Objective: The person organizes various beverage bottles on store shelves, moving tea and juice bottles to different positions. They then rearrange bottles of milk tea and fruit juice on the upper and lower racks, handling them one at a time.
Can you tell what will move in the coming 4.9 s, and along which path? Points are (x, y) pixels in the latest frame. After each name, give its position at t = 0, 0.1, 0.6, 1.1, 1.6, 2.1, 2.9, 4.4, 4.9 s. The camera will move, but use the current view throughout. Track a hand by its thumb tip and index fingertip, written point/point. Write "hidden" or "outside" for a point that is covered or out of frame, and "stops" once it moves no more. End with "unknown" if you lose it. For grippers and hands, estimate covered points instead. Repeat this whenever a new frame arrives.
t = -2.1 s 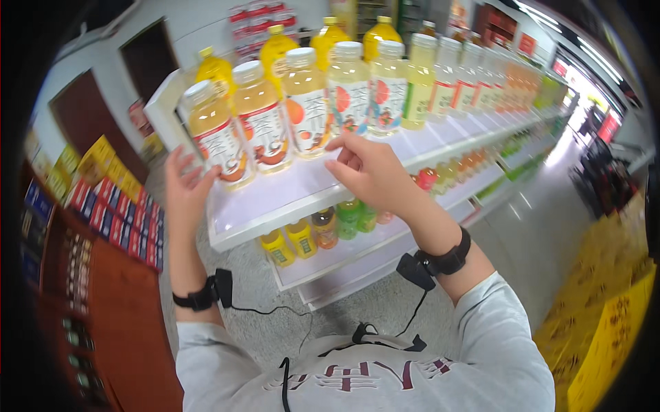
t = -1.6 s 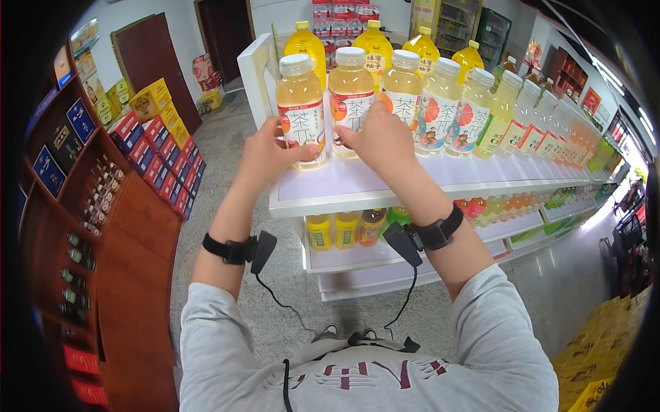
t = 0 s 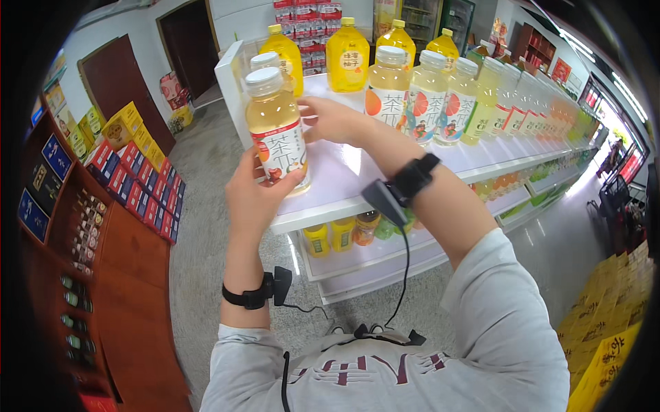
red-label orange tea bottle: (276, 134) (279, 131) (292, 136) stops
red-label orange tea bottle: (270, 77) (293, 80) (293, 80) (293, 80) (293, 80) (293, 80) (293, 80) (293, 80) hidden
peach-label tea bottle: (388, 93) (388, 93) (384, 99) (368, 112) (330, 125) (349, 130) stops
grapefruit-label tea bottle: (425, 100) (425, 100) (423, 100) (402, 97) (327, 76) (344, 73) stops
grapefruit-label tea bottle: (456, 103) (456, 103) (456, 103) (456, 103) (456, 103) (456, 103) (439, 99) (390, 123) (366, 124)
yellow-green C100 bottle: (482, 103) (482, 103) (482, 103) (482, 103) (482, 103) (482, 103) (460, 95) (324, 62) (369, 93)
left hand: (299, 172)/(267, 149) (299, 174)/(267, 149) (390, 130)/(352, 92) (385, 149)/(342, 119) (348, 164)/(299, 134) (381, 161)/(363, 128) (441, 132)/(409, 111) (398, 159)/(353, 134) (374, 160)/(331, 138)
right hand: (298, 134)/(291, 109) (337, 129)/(333, 102) (406, 133)/(429, 132) (382, 131)/(413, 106) (326, 124)/(344, 103) (409, 109)/(407, 104) (449, 121)/(455, 108) (336, 118)/(339, 103) (495, 114)/(485, 109)

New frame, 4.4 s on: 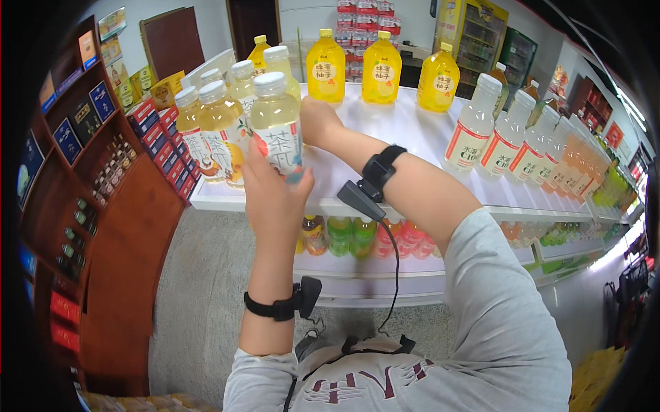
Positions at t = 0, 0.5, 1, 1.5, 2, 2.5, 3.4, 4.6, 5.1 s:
grapefruit-label tea bottle: (276, 132) (257, 132) stops
yellow-green C100 bottle: (283, 72) (286, 103) (286, 103) (286, 103) (286, 103) (286, 103) (286, 103) (286, 103) hidden
cloudy white C100 bottle: (472, 126) (472, 126) (465, 124) (424, 108) (307, 130) (309, 128) (314, 129) (300, 126) (300, 126)
cloudy white C100 bottle: (506, 136) (506, 136) (493, 132) (473, 101) (339, 94) (325, 100) (332, 81) stops
cloudy white C100 bottle: (533, 146) (533, 146) (533, 146) (533, 146) (533, 146) (533, 146) (533, 146) (454, 122) (360, 124)
cloudy white C100 bottle: (552, 153) (552, 153) (552, 153) (552, 153) (552, 153) (552, 153) (552, 153) (541, 148) (428, 108)
left hand: (307, 170)/(256, 140) (286, 167)/(236, 141) (468, 146)/(430, 107) (435, 142)/(397, 100) (326, 152)/(282, 123) (330, 150)/(287, 124) (349, 158)/(311, 122) (452, 138)/(421, 100) (373, 151)/(321, 123)
right hand: (292, 125)/(301, 111) (427, 130)/(426, 126) (489, 138)/(505, 133) (467, 105)/(473, 95) (329, 105)/(343, 88) (311, 111)/(321, 94) (489, 161)/(488, 153) (538, 144)/(551, 130) (428, 102)/(432, 75)

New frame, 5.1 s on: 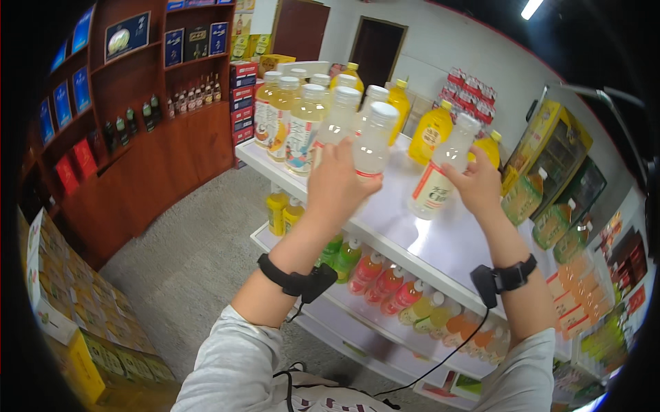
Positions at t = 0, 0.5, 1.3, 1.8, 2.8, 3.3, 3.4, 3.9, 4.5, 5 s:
cloudy white C100 bottle: (371, 149) (382, 136) hidden hidden (372, 156) stops
cloudy white C100 bottle: (441, 170) (417, 129) hidden hidden (410, 124) stops
orange C100 bottle: (566, 282) (566, 282) (566, 282) (560, 280) (405, 178) (400, 178) (392, 176) (406, 185) stops
orange C100 bottle: (577, 296) (577, 296) (577, 296) (576, 289) (446, 167) (431, 168) (437, 166) (440, 156) stops
orange C100 bottle: (585, 309) (585, 309) (585, 309) (585, 309) (585, 309) (585, 309) (585, 309) (585, 309) (581, 304) (513, 223)
orange C100 bottle: (591, 320) (591, 320) (591, 320) (591, 320) (591, 320) (591, 320) (591, 320) (591, 320) (582, 313) (570, 269)
left hand: (377, 179)/(349, 138) (387, 181)/(362, 140) (479, 240)/(482, 212) (551, 281)/(550, 252) (407, 194)/(391, 154) (399, 196)/(388, 151) (391, 192)/(379, 148) (536, 268)/(550, 238) (576, 314)/(583, 285) (510, 243)/(509, 201)
right hand: (445, 165)/(463, 149) (403, 146)/(423, 130) (572, 308)/(573, 305) (560, 292)/(570, 296) (429, 171)/(453, 161) (407, 178)/(435, 166) (414, 186)/(441, 176) (593, 318)/(607, 317) (581, 316)/(594, 309) (573, 276)/(584, 258)

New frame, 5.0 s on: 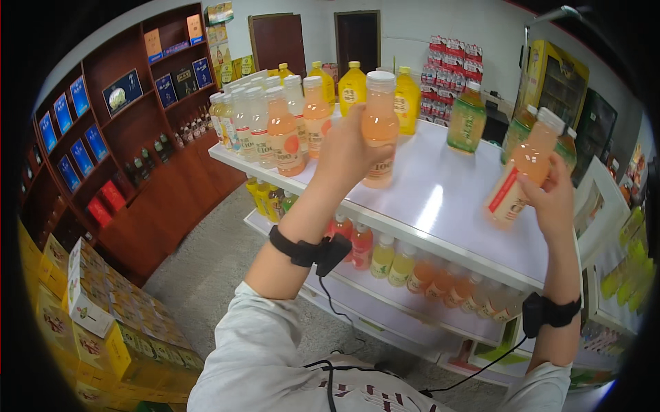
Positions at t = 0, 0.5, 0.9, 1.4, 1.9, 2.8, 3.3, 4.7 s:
orange C100 bottle: (378, 129) (321, 124) (323, 122) (313, 124) (288, 146) stops
orange C100 bottle: (523, 170) (386, 100) (374, 94) (359, 106) hidden hidden hidden hidden
small yellow drink bottle: (258, 194) (258, 194) (258, 194) (258, 194) (258, 194) (257, 190) (249, 195) (243, 197)
small yellow drink bottle: hidden (265, 198) (265, 198) (265, 198) (265, 198) (257, 190) (254, 182) (246, 180)
left hand: (390, 151)/(367, 111) (333, 154)/(309, 121) (337, 153)/(312, 123) (326, 149)/(299, 118) (218, 216)/(220, 215) (259, 197)/(254, 183) (251, 204)/(246, 189) (286, 211)/(282, 192)
right hand: (523, 175)/(540, 152) (370, 116)/(386, 98) (362, 121)/(374, 101) (346, 128)/(361, 105) (362, 191)/(379, 182) (265, 196)/(272, 181) (268, 181)/(274, 176) (297, 205)/(303, 202)

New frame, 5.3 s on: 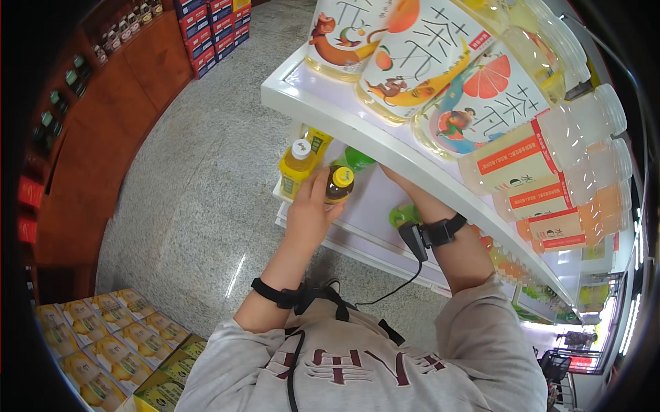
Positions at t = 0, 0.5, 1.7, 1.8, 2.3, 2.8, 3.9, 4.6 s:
brown iced tea bottle with yellow cap: (338, 183) (334, 178) (324, 183) stops
green drink bottle: (403, 216) hidden (401, 207) (377, 203) (367, 203) (367, 191) (355, 199) (355, 199)
pink drink bottle: hidden hidden (430, 212) (408, 188) (372, 165) (370, 160) hidden hidden
left hand: (343, 204)/(326, 169) (342, 201)/(323, 165) (404, 221)/(399, 190) (379, 218)/(374, 184) (368, 219)/(362, 184) (368, 209)/(357, 173) (313, 210)/(282, 173) (315, 207)/(282, 173)
right hand: (375, 150)/(375, 144) (364, 137)/(364, 133) (445, 202)/(451, 190) (429, 183)/(435, 169) (387, 153)/(392, 128) (388, 181)/(394, 162) (329, 219)/(346, 198) (331, 215)/(350, 199)

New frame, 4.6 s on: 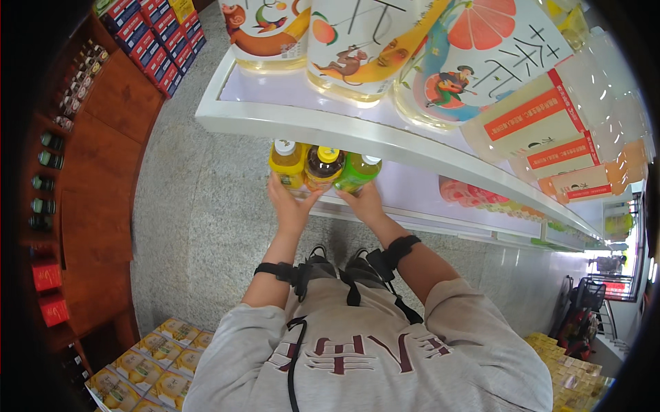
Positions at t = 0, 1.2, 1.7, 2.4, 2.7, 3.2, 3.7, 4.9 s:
green drink bottle: (358, 173) (341, 175) stops
pink drink bottle: (452, 190) (455, 194) (406, 186) (377, 176) (369, 186) (376, 182) (366, 180) (366, 180)
pale yellow juice bottle: hidden hidden hidden hidden hidden hidden (490, 204) (409, 191)
left hand: (319, 193)/(274, 169) (477, 194)/(478, 179) (432, 191)/(420, 172) (396, 190)/(379, 159) (394, 188)/(372, 168) (409, 185)/(398, 161) (495, 201)/(489, 184) (414, 200)/(400, 179)
right hand: (338, 195)/(353, 173) (483, 198)/(491, 187) (478, 185)/(477, 183) (400, 138)/(395, 128) (385, 144)/(380, 132) (503, 198)/(500, 187) (504, 209)/(509, 199) (415, 162)/(416, 151)

